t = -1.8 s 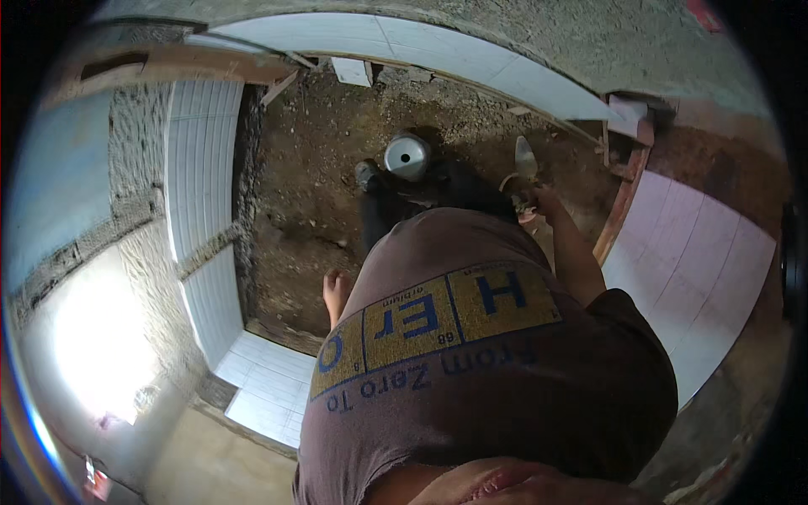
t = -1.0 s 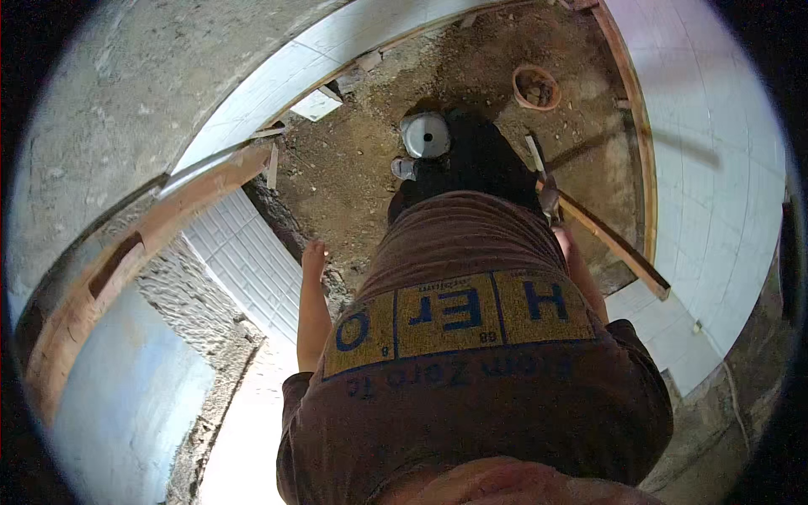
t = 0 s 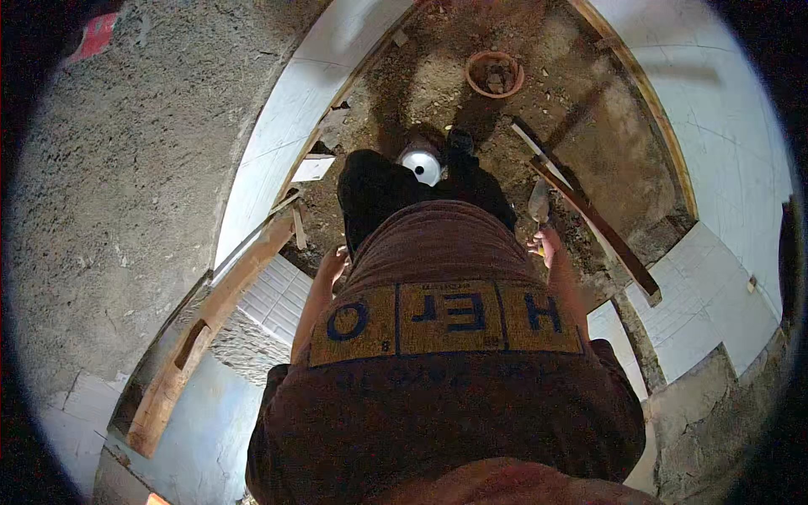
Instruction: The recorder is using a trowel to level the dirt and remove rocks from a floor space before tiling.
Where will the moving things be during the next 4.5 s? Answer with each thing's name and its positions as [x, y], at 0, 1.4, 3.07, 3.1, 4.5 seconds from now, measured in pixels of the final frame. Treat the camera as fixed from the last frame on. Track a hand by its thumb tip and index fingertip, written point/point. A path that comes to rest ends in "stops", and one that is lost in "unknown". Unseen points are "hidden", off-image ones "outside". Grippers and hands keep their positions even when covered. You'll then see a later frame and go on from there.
metal trowel: [539, 203] [454, 255] [424, 110] [425, 109] [529, 123]
left hand: [343, 250]/[343, 243] [284, 190]/[291, 184] [390, 128]/[391, 126] [387, 126]/[387, 124] [375, 123]/[374, 115]
right hand: [536, 233]/[538, 233] [435, 270]/[439, 271] [445, 118]/[444, 112] [443, 118]/[442, 113] [502, 127]/[508, 131]

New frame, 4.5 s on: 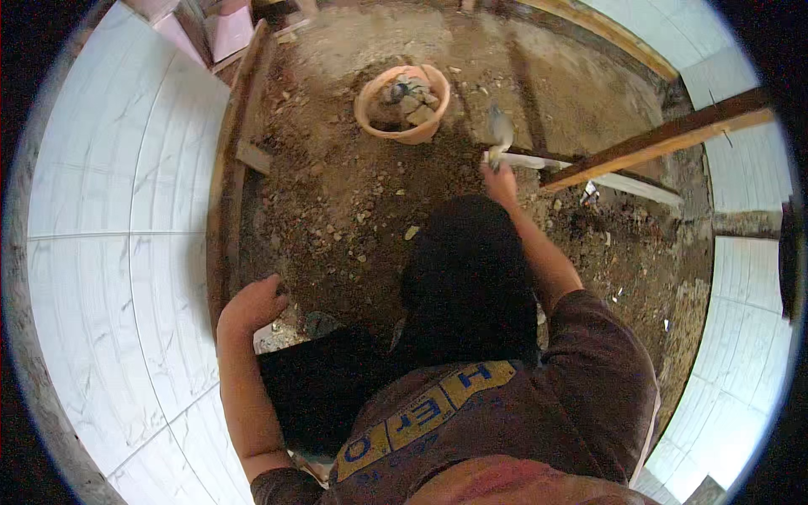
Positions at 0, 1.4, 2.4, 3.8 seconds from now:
metal trowel: [500, 130] [529, 192] [529, 191] hidden
orange plastic bucket of rocks: [403, 104] [403, 104] [403, 104] [423, 114]
left hand: [280, 302]/[273, 291] [185, 431]/[156, 410] [201, 313]/[202, 273] [357, 125]/[359, 134]
right hand: [476, 167]/[486, 169] [479, 226]/[486, 222] [510, 220]/[518, 221] [459, 134]/[461, 133]

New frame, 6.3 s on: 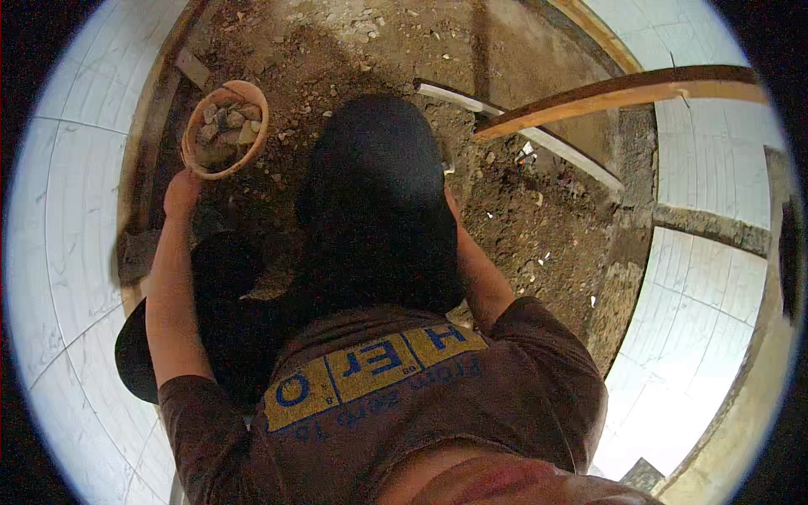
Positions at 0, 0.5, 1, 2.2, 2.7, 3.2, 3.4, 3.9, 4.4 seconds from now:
metal trowel: [446, 158] [381, 157] [370, 156] [307, 137] [391, 149] [378, 148] [376, 150] [364, 145] [354, 148]
orange plastic bucket of rocks: [226, 130] [170, 184] [155, 206] [177, 173] [171, 175] [172, 179] [167, 180] [159, 180] [166, 179]
left hand: [161, 201]/[156, 199] [145, 233]/[139, 237] [130, 246]/[127, 261] [152, 214]/[147, 223] [149, 220]/[144, 226] [146, 226]/[141, 235] [146, 221]/[140, 225] [130, 230]/[128, 236] [142, 227]/[138, 228]
right hand: [398, 201]/[406, 193] [375, 187]/[381, 180] [356, 186]/[361, 181] [329, 171]/[326, 159] [397, 171]/[401, 168] [374, 181]/[383, 182] [383, 178]/[389, 179] [351, 189]/[364, 182] [349, 182]/[360, 169]

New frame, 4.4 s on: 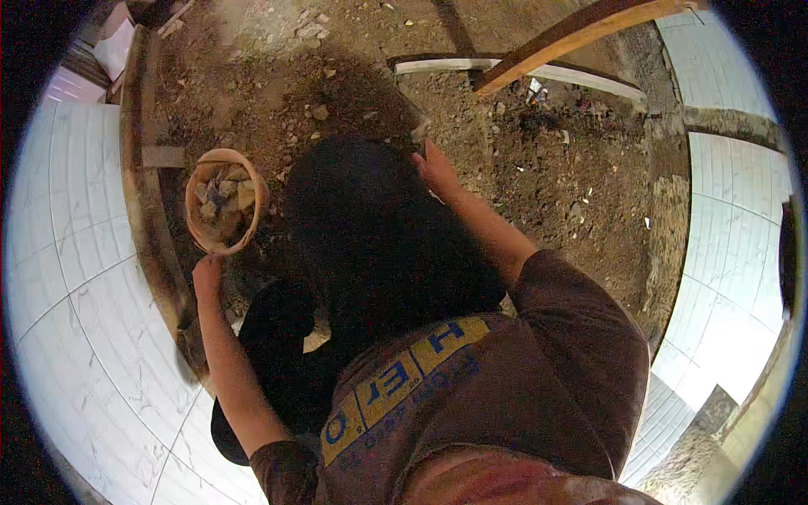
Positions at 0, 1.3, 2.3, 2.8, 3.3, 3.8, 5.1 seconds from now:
metal trowel: [413, 116] [388, 110] [397, 111] [399, 86] [344, 111] [310, 116] [395, 95]
orange plastic bucket of rocks: [225, 201] [224, 199] [219, 200] [217, 201] [217, 191] [214, 189] [207, 246]
left hand: [216, 253]/[212, 253] [222, 251]/[216, 252] [229, 249]/[220, 248] [220, 226]/[193, 230] [216, 228]/[205, 231] [212, 234]/[201, 236] [195, 218]/[198, 223]
right hand: [416, 155]/[426, 137] [405, 156]/[410, 134] [414, 146]/[425, 127] [395, 124]/[398, 101] [371, 148]/[362, 123] [343, 158]/[334, 131] [448, 137]/[447, 102]

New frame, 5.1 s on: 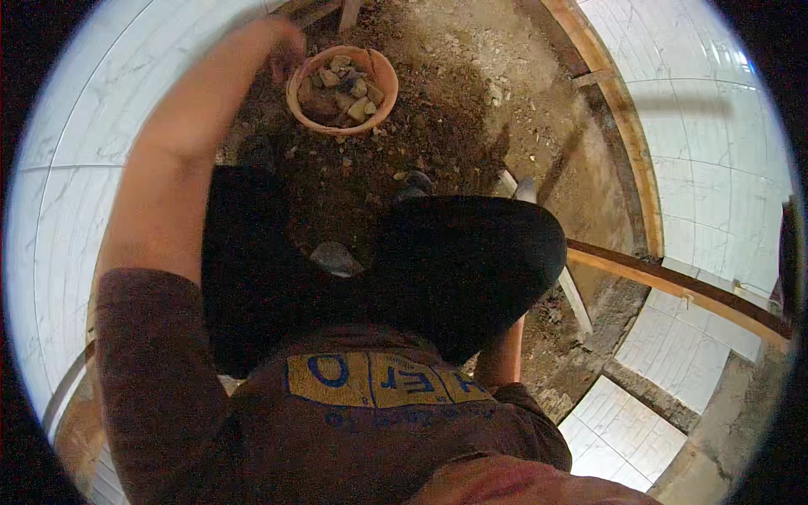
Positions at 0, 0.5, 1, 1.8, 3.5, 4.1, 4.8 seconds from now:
metal trowel: [524, 192] [713, 247] [533, 150] [429, 164] [457, 144] [428, 117] [400, 130]
left hand: [306, 61]/[296, 65] outside [385, 37]/[375, 17] [308, 76]/[301, 66] [292, 80]/[279, 83] [290, 76]/[278, 89] [297, 76]/[286, 88]
right hand: [523, 243]/[537, 226] [659, 259]/[667, 245] [492, 155]/[493, 158] [404, 169]/[407, 174] [448, 151]/[448, 159] [422, 124]/[427, 140] [400, 140]/[399, 147]

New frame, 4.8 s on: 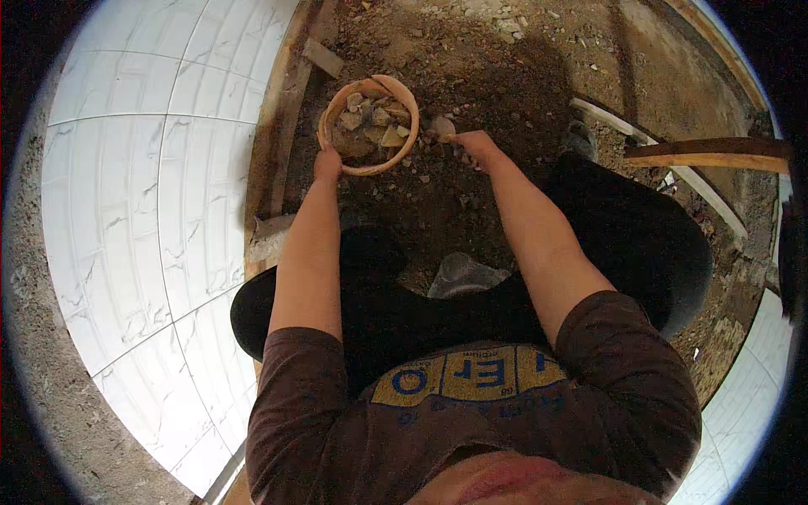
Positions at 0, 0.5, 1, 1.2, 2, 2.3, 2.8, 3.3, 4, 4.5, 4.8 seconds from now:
metal trowel: [443, 129] [429, 82] [497, 101] [426, 112] [434, 76] [439, 65] [462, 141] [420, 132] [399, 84] [473, 83] [456, 101]
orange plastic bucket of rocks: [369, 125] [344, 132] [416, 111] [361, 138] [398, 118] [358, 120] [379, 116] [361, 127] [371, 122] [357, 125] [374, 122]
left hand: [329, 143]/[331, 156] [313, 155]/[312, 164] [341, 139]/[346, 155] [322, 164]/[316, 171] [348, 137]/[356, 151] [331, 156]/[328, 158] [341, 150]/[339, 153] [335, 147]/[333, 161] [338, 147]/[342, 154] [316, 156]/[316, 160] [335, 149]/[338, 155]
right hand: [448, 139]/[455, 142] [443, 98]/[445, 102] [462, 115]/[470, 117] [419, 126]/[426, 126] [444, 90]/[447, 84] [449, 90]/[458, 85] [448, 158]/[458, 158] [432, 141]/[436, 140] [418, 93]/[423, 83] [468, 97]/[482, 98] [459, 121]/[469, 113]

